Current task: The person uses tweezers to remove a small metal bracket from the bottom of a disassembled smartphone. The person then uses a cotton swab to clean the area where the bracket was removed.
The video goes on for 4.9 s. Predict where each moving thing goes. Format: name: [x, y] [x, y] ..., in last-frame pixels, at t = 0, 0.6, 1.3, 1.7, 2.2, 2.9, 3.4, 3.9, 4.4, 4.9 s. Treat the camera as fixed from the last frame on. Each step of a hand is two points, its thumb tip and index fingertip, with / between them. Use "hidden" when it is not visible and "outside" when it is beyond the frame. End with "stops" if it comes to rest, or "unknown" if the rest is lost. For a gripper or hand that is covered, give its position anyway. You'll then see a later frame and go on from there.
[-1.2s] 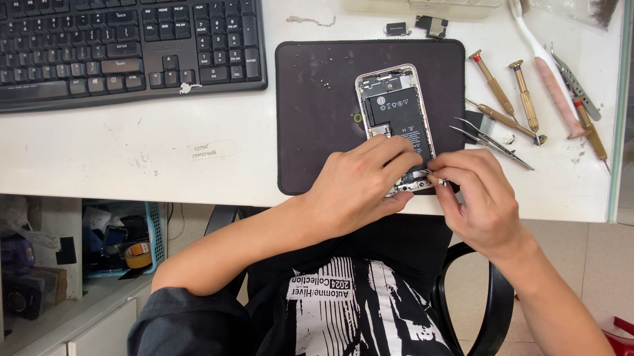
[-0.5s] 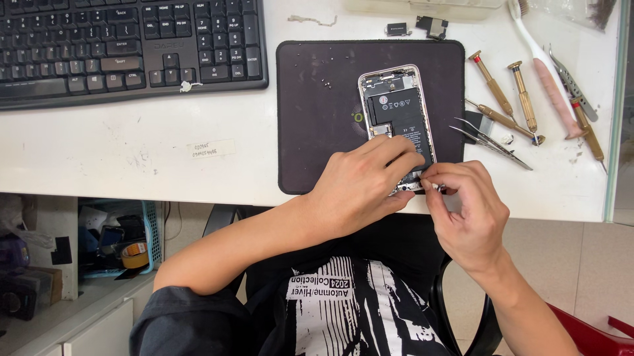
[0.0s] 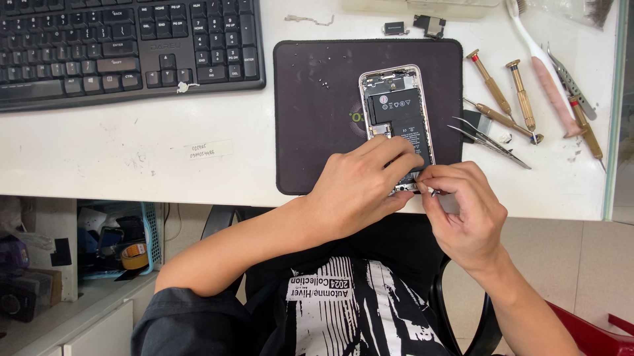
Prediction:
small white-tipped metal bracket with flex cable: [432, 190] [437, 196] [446, 207] [443, 197] [451, 176] [427, 180] [428, 176] [434, 168] [424, 183] [430, 185]
left hand: [406, 195]/[416, 164] [407, 196]/[417, 164] [407, 202]/[415, 165] [408, 201]/[417, 170] [423, 186]/[429, 177] [427, 174]/[421, 171] [424, 179]/[418, 172] [428, 170]/[423, 166] [404, 203]/[418, 169] [406, 199]/[416, 166]
right hand: [422, 187]/[429, 181] [426, 190]/[432, 184] [435, 198]/[443, 195] [435, 190]/[442, 186] [435, 176]/[441, 168] [419, 194]/[440, 168] [423, 194]/[430, 168] [414, 181]/[423, 166] [429, 182]/[425, 171] [430, 183]/[425, 174]

